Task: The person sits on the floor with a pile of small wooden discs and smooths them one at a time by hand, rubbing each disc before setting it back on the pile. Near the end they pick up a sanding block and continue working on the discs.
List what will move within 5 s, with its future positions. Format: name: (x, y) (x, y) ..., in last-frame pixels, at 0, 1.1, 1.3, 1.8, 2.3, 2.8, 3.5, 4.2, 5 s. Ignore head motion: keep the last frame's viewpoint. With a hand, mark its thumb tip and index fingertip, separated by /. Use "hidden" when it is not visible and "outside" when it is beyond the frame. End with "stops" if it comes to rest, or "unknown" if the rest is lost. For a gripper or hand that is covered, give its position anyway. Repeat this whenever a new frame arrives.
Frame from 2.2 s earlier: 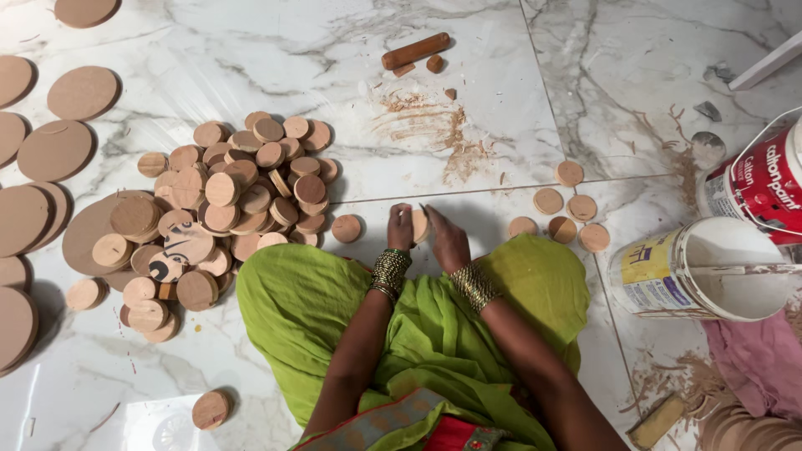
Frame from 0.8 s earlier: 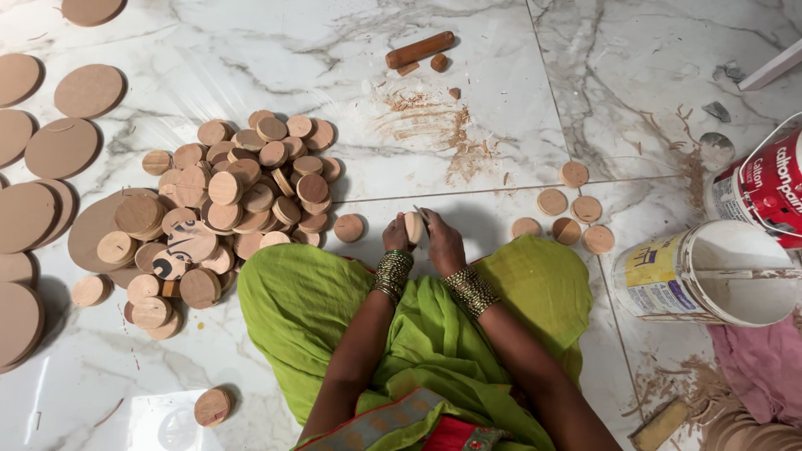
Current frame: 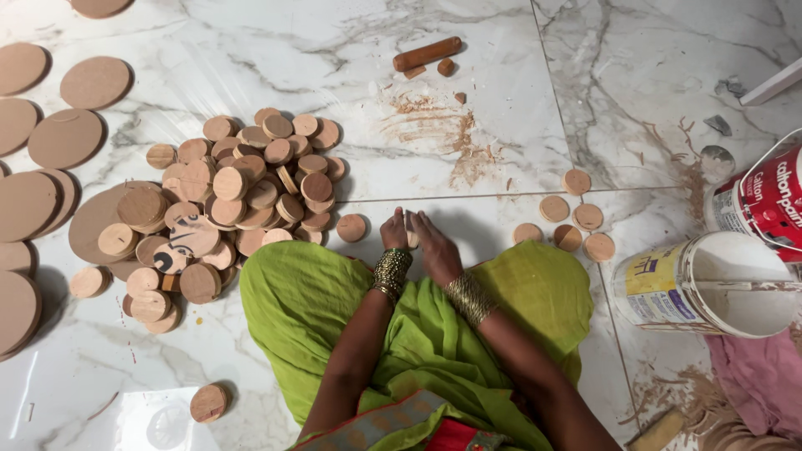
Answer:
small wooden disc with black markings: (411, 236) (415, 229) (421, 221) (419, 226) (413, 233) (403, 225) (401, 226) (412, 233) (419, 223)
left hand: (398, 193)/(411, 209) (402, 190)/(419, 204) (406, 195)/(423, 203) (409, 198)/(421, 203) (397, 194)/(409, 213) (392, 198)/(409, 209) (379, 200)/(402, 221) (389, 193)/(410, 214) (407, 199)/(423, 199)
right hand: (429, 248)/(414, 217) (427, 228)/(420, 208) (434, 215)/(431, 204) (435, 229)/(425, 206) (433, 243)/(418, 215) (432, 243)/(415, 217) (422, 248)/(409, 223) (421, 222)/(419, 208) (437, 228)/(432, 208)

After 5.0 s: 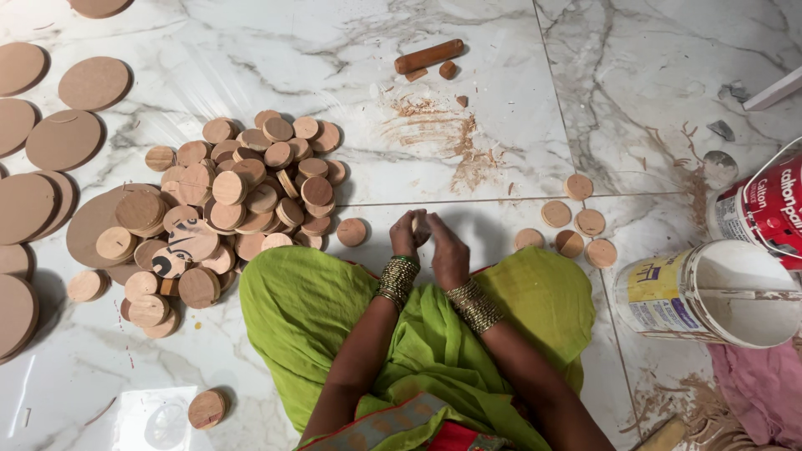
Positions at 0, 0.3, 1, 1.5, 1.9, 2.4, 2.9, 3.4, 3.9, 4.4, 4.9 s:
small wooden disc with black markings: (420, 227) (412, 224) (354, 228) (341, 220) stops
small pale wooden disc: (555, 213) (555, 213) (555, 213) (520, 213) (491, 213) (457, 213) (414, 226) (414, 222) (419, 230) (426, 232) (417, 226)
piece of brown sandpaper: (425, 218) (427, 216) (456, 216) (549, 214) (543, 219) (453, 228) (439, 213) hidden hidden hidden (423, 232)
left hand: (408, 203)/(423, 203) (386, 202)/(411, 204) (346, 214)/(359, 211) (344, 207)/(347, 211) (347, 213)/(350, 216) (408, 212)/(408, 210) (404, 201)/(423, 210) (401, 203)/(416, 206) (410, 206)/(424, 215) (417, 204)/(427, 221) (408, 206)/(424, 218)
right hand: (438, 232)/(433, 212) (439, 226)/(433, 211) (464, 212)/(465, 206) (554, 198)/(557, 196) (536, 205)/(541, 199) (460, 218)/(457, 217) (446, 223)/(438, 208) (429, 242)/(422, 216) (440, 235)/(431, 208) (441, 240)/(430, 212) (441, 242)/(426, 214)

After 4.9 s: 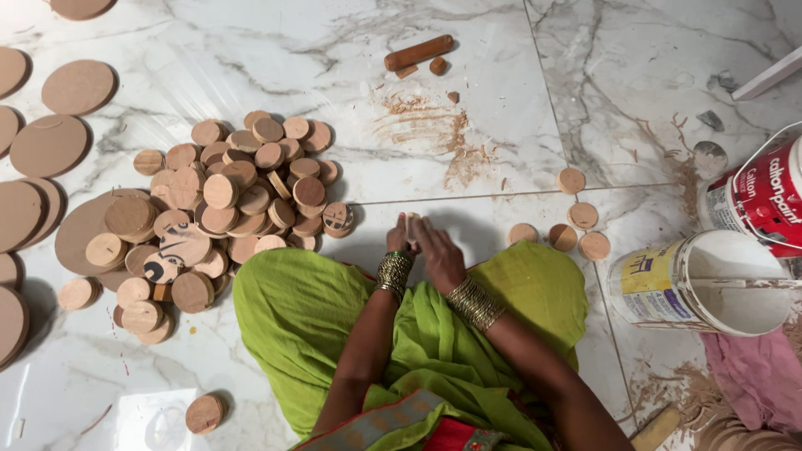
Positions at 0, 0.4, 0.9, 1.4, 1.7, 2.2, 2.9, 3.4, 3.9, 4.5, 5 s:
small pale wooden disc: (411, 224) (405, 221) (413, 212) (419, 227) (423, 234) stops
piece of brown sandpaper: (417, 229) (416, 231) (428, 232) (440, 232) (441, 232) (431, 230) (435, 223) (425, 234) (434, 223) (433, 228) (429, 230)
left hand: (401, 204)/(418, 216) (396, 201)/(415, 210) (389, 191)/(430, 191) (420, 209)/(435, 193) (425, 206)/(436, 208) (404, 207)/(425, 216) (403, 204)/(425, 214) stops
right hand: (435, 239)/(420, 211) (432, 238)/(418, 212) (426, 246)/(409, 221) (445, 217)/(439, 207) (438, 209)/(441, 203) (427, 223)/(434, 202) (432, 218)/(441, 201) (427, 223)/(432, 202) (432, 220)/(440, 201) (434, 217)/(439, 198) (428, 222)/(436, 203)

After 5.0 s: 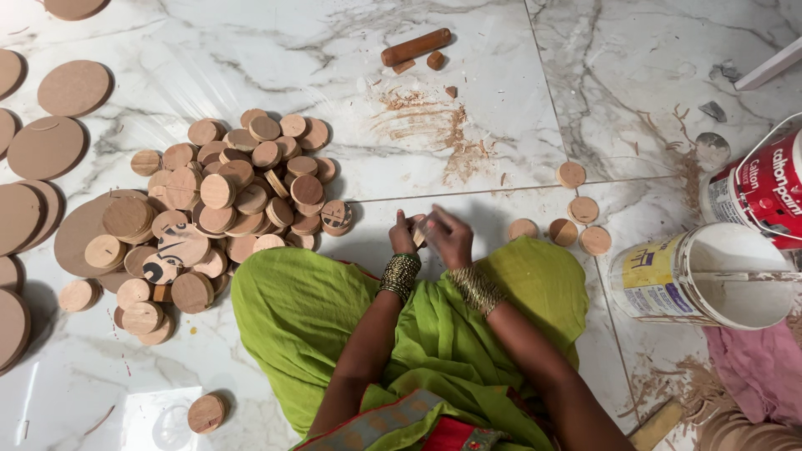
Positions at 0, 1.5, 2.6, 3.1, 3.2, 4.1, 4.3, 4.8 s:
piece of brown sandpaper: (429, 227) (431, 223) (436, 217) (426, 231) (432, 226) (441, 216) (439, 222) (432, 225)
left hand: (397, 201)/(426, 209) (395, 202)/(428, 210) (437, 217)/(431, 206) (420, 201)/(435, 216) (421, 201)/(435, 222) (432, 207)/(442, 225) (427, 207)/(437, 218) (425, 205)/(437, 213)
right hand: (428, 219)/(435, 199) (429, 213)/(438, 198) (435, 211)/(441, 191) (425, 217)/(433, 196) (428, 217)/(435, 198) (440, 203)/(447, 187) (440, 209)/(446, 193) (435, 213)/(439, 199)

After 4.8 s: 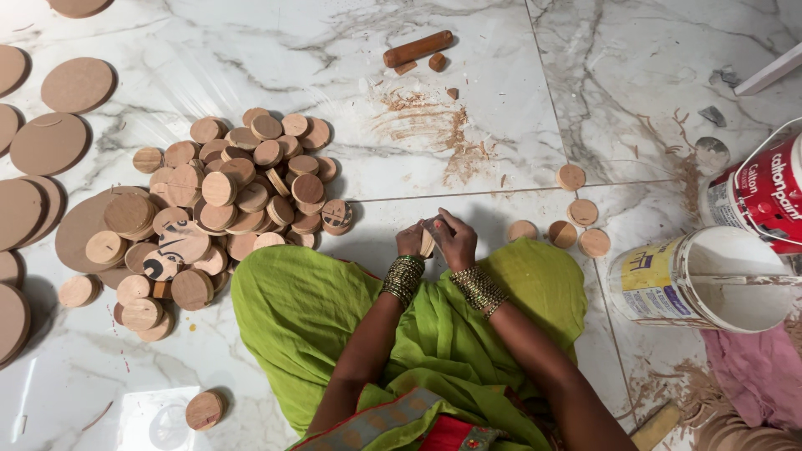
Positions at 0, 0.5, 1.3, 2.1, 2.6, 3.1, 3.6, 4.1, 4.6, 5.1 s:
small pale wooden disc: (426, 242) (432, 239) (432, 237) (410, 223) (419, 230) (418, 224) (367, 210) (314, 231) stops
piece of brown sandpaper: (432, 225) (438, 218) (440, 219) (420, 236) (426, 230) (426, 234) (459, 221) (503, 203) hidden hidden
left hand: (426, 206)/(438, 214) (427, 204)/(438, 208) (424, 203)/(436, 203) (403, 204)/(414, 202) (420, 204)/(430, 209) (414, 204)/(428, 208) (364, 200)/(347, 196) (338, 206)/(322, 215) (408, 212)/(395, 210) (413, 215)/(403, 210)
right hand: (435, 214)/(439, 200) (437, 209)/(443, 195) (435, 209)/(442, 198) (418, 227)/(421, 208) (427, 217)/(432, 197) (424, 220)/(432, 200) (457, 195)/(465, 183) (512, 177)/(508, 174) (553, 236)/(591, 223) (563, 249)/(597, 239)

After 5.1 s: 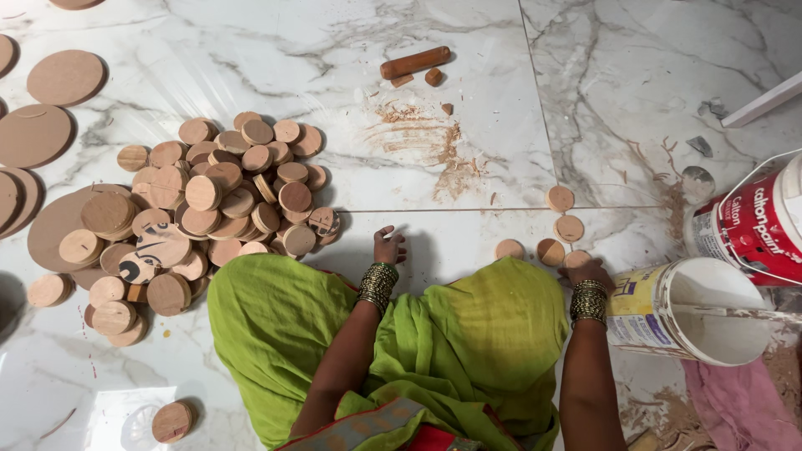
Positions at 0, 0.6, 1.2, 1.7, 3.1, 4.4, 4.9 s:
small pale wooden disc: (578, 259) (411, 237) (414, 252) (412, 252) (413, 254) (417, 254) (406, 249)
piece of brown sandpaper: hidden (420, 270) (421, 230) (420, 234) (427, 237) (429, 231) (418, 241)
left hand: (403, 227)/(393, 221) (402, 207)/(426, 215) (416, 215)/(426, 235) (404, 214)/(415, 233) (398, 214)/(415, 233) (402, 213)/(412, 231) (390, 213)/(404, 230)
right hand: (550, 269)/(584, 260) (402, 252)/(424, 220) (420, 209)/(430, 214) (419, 213)/(428, 221) (433, 218)/(435, 218) (432, 220)/(430, 221) (428, 218)/(427, 220)

